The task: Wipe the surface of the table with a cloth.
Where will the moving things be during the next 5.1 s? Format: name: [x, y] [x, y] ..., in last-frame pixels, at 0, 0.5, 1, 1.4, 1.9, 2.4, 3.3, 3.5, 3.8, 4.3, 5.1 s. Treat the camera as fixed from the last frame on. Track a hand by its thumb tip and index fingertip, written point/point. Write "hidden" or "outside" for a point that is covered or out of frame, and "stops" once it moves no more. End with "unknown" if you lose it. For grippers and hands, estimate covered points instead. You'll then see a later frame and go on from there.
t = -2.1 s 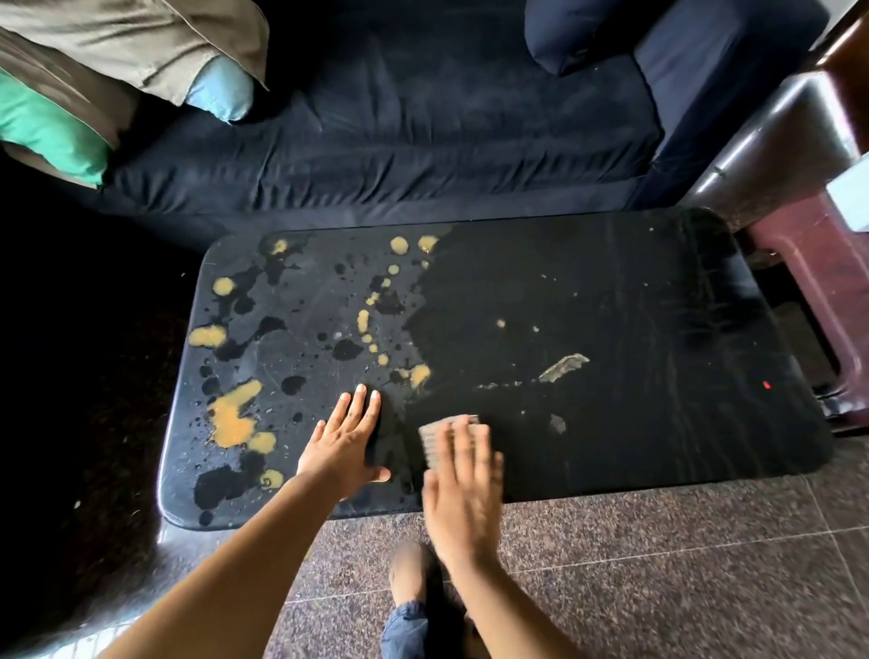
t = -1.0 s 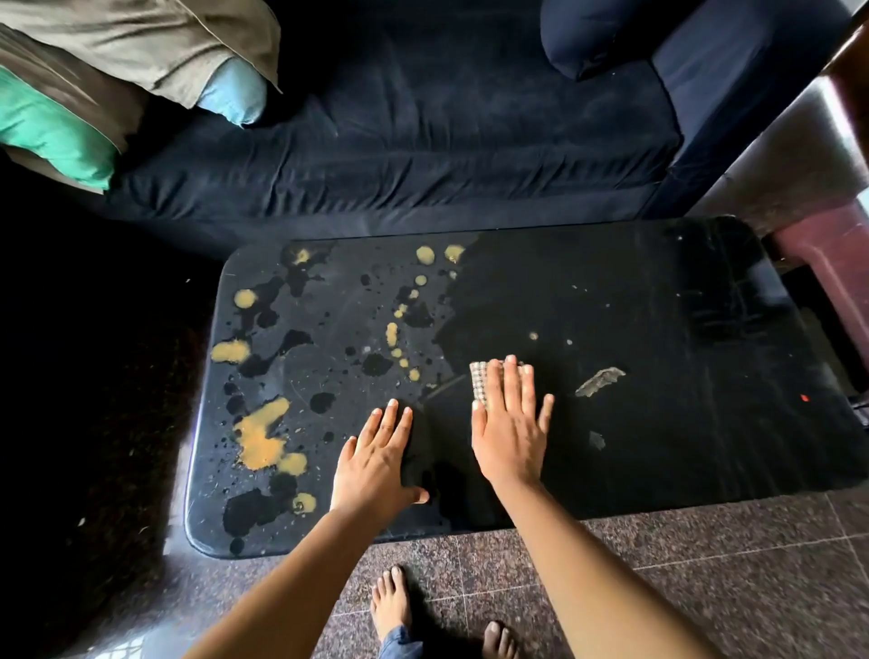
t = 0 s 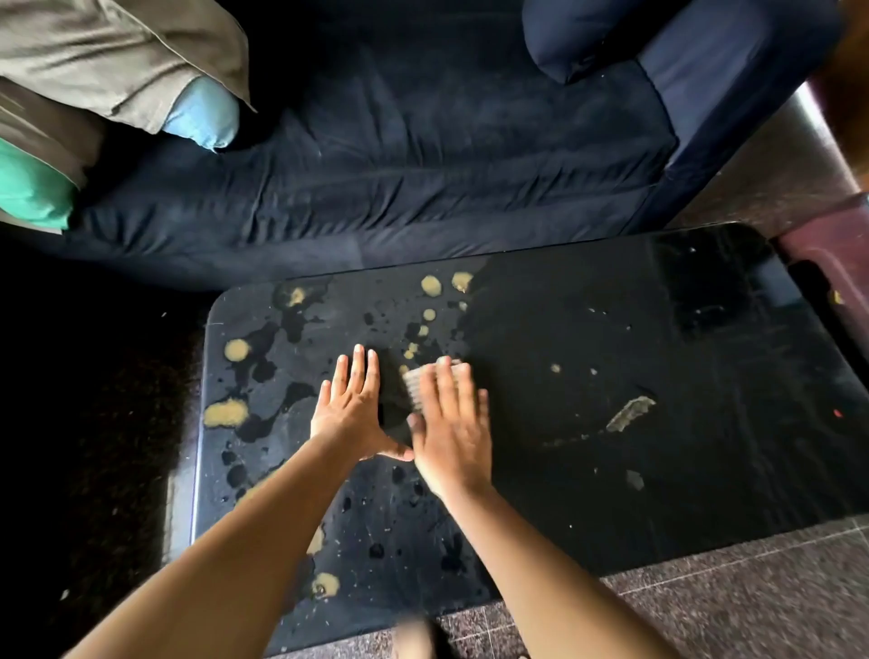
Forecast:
checkered cloth: [428, 383] [405, 376] [404, 355] [401, 341] [418, 316] [432, 289] [417, 260] [395, 269] [479, 251] [435, 286] [343, 278]
left hand: [416, 454]/[368, 346] [407, 462]/[365, 347] [406, 459]/[364, 347] [407, 458]/[365, 345] [415, 394]/[363, 308] [400, 406]/[368, 300] [399, 410]/[367, 304] [400, 409]/[367, 301] [401, 408]/[368, 300] [403, 408]/[359, 299] [399, 403]/[330, 310]
right hand: [419, 415]/[434, 371] [401, 407]/[404, 362] [407, 383]/[406, 341] [401, 369]/[400, 328] [421, 347]/[416, 303] [436, 315]/[436, 277] [412, 276]/[415, 254] [400, 288]/[395, 260] [470, 266]/[478, 238] [433, 303]/[432, 276] [339, 301]/[334, 262]

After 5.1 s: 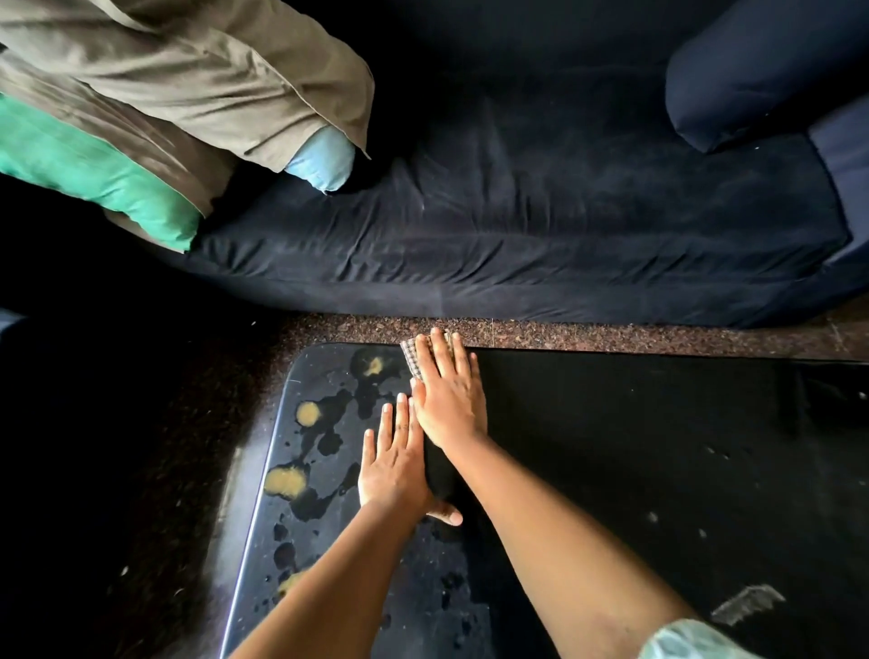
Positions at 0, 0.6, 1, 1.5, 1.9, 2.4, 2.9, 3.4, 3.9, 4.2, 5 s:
checkered cloth: [425, 356] [465, 394] [460, 438] [479, 486] [490, 528] [428, 570] [427, 610] [462, 651] outside outside outside
left hand: [461, 516]/[406, 394] [421, 515]/[385, 431] [372, 491]/[378, 433] [378, 505]/[386, 441] [389, 521]/[387, 445] [388, 522]/[387, 444] [388, 522]/[387, 446] [387, 525]/[386, 444] [388, 525]/[385, 447] [387, 524]/[385, 448] [255, 645]/[244, 589]
right hand: [416, 380]/[419, 337] [456, 428]/[467, 386] [447, 470]/[467, 430] [461, 520]/[486, 476] [465, 562]/[494, 518] [413, 623]/[432, 559] outside/[432, 601] outside/[467, 645] outside outside outside

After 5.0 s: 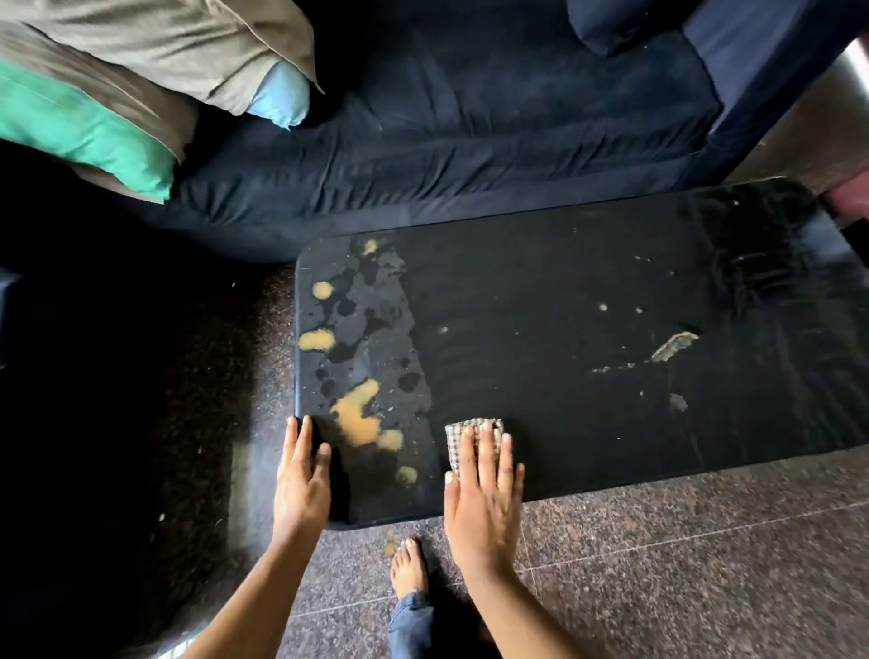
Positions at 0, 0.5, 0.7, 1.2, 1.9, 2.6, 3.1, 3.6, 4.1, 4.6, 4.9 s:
checkered cloth: [471, 442] [413, 452] [388, 457] [409, 437] [355, 412] [422, 367] [391, 353] [349, 346] [378, 313] [396, 298] [364, 295]
left hand: [322, 448]/[303, 417] [308, 446]/[287, 420] [303, 448]/[289, 419] [295, 440]/[290, 418] [288, 409]/[289, 398] [300, 407]/[289, 392] [299, 391]/[289, 378] [293, 378]/[286, 362] [309, 376]/[287, 359] [304, 371]/[285, 357] [294, 373]/[287, 357]
right hand: [454, 479]/[470, 433] [395, 491]/[411, 443] [388, 500]/[395, 450] [400, 472]/[414, 427] [348, 446]/[357, 402] [398, 391]/[427, 356] [371, 379]/[393, 340] [345, 376]/[350, 333] [379, 338]/[384, 300] [385, 319]/[402, 283] [363, 321]/[369, 280]

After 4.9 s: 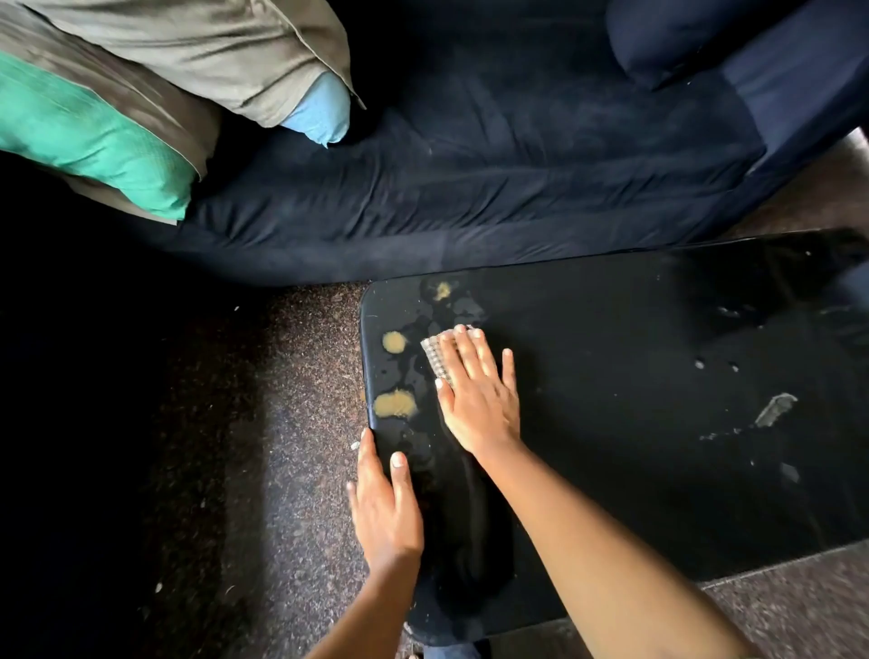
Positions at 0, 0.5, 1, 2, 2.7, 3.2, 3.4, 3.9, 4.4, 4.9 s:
checkered cloth: [445, 352] [469, 329] [484, 305] [435, 278] [448, 272] [378, 296] [387, 276] [372, 320] [374, 350] [385, 335]
left hand: [392, 458]/[363, 428] [365, 328]/[381, 334] [366, 324]/[403, 342] [368, 333]/[364, 335] [367, 328]/[365, 327] [366, 325]/[359, 325] [337, 325]/[366, 329] [306, 369]/[371, 362] [309, 371]/[376, 363] [304, 380]/[371, 368]
right hand: [445, 381]/[452, 335] [456, 366]/[460, 323] [456, 328]/[475, 298] [436, 304]/[434, 266] [422, 296]/[437, 263] [386, 327]/[363, 292] [389, 297]/[380, 267] [396, 349]/[357, 326] [396, 378]/[355, 358] [405, 367]/[373, 334]

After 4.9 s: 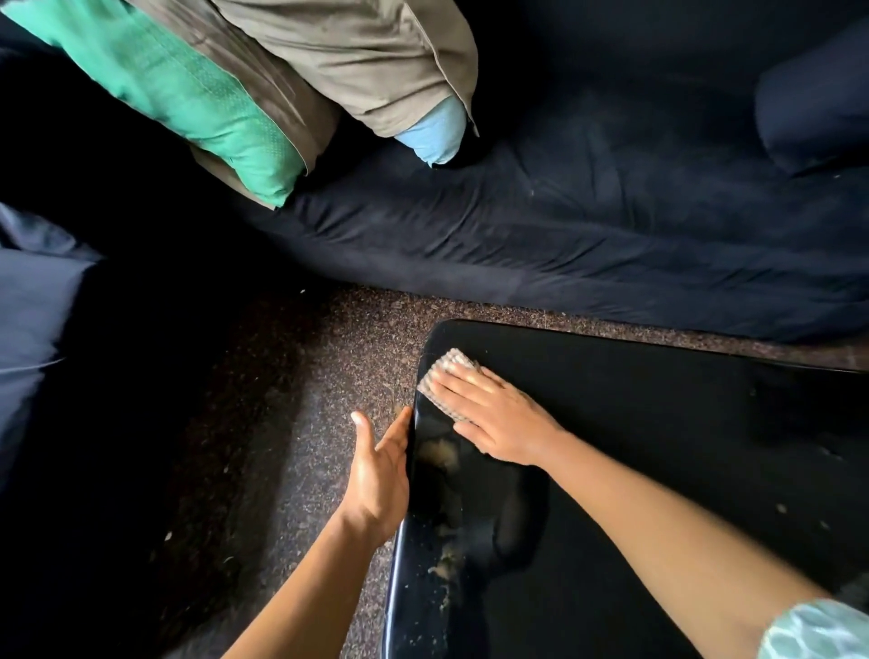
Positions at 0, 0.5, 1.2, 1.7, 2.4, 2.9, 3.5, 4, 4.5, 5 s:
checkered cloth: [447, 380] [475, 400] [437, 423] [420, 423] [486, 512] [447, 488] [411, 598] [428, 655] outside outside
left hand: [360, 410]/[423, 408] [347, 430]/[418, 429] [327, 496]/[397, 486] [331, 513]/[403, 504] [341, 538]/[404, 534] [328, 566]/[397, 571] [309, 592]/[388, 592] [307, 614]/[387, 619] outside/[389, 634] [391, 649]/[390, 620]
right hand: [458, 418]/[435, 376] [466, 441]/[468, 393] [408, 464]/[425, 412] [408, 469]/[404, 414] [453, 552]/[477, 495] [412, 527]/[433, 469] outside/[395, 599] outside outside [596, 655]/[601, 639]

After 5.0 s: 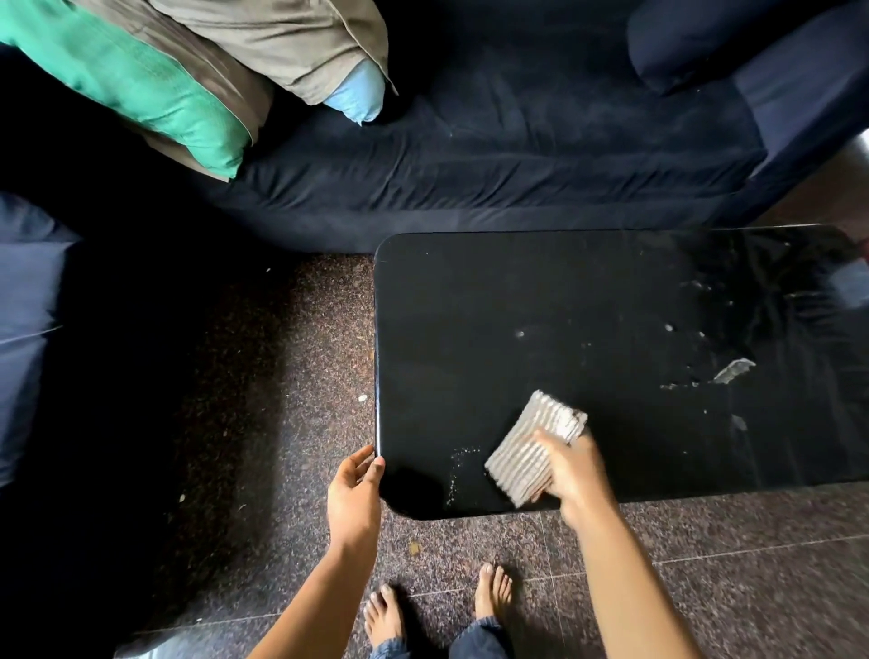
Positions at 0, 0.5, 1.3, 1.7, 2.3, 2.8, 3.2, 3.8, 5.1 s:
checkered cloth: [534, 446] [417, 438] [376, 456] [556, 475] [526, 346] [408, 315] [565, 282] [560, 257] [370, 435]
left hand: [379, 462]/[377, 447] [361, 439]/[382, 428] [332, 439]/[369, 433] [333, 441]/[366, 435] [352, 352]/[380, 356] [361, 309]/[384, 324] [378, 289]/[385, 306] [356, 268]/[376, 307] [282, 392]/[329, 394]
right hand: [531, 431]/[538, 428] [438, 481]/[427, 455] [363, 501]/[375, 461] [549, 505]/[576, 466] [534, 349]/[543, 323] [411, 325]/[410, 315] [567, 296]/[578, 277] [555, 243]/[553, 245] [402, 432]/[389, 427]

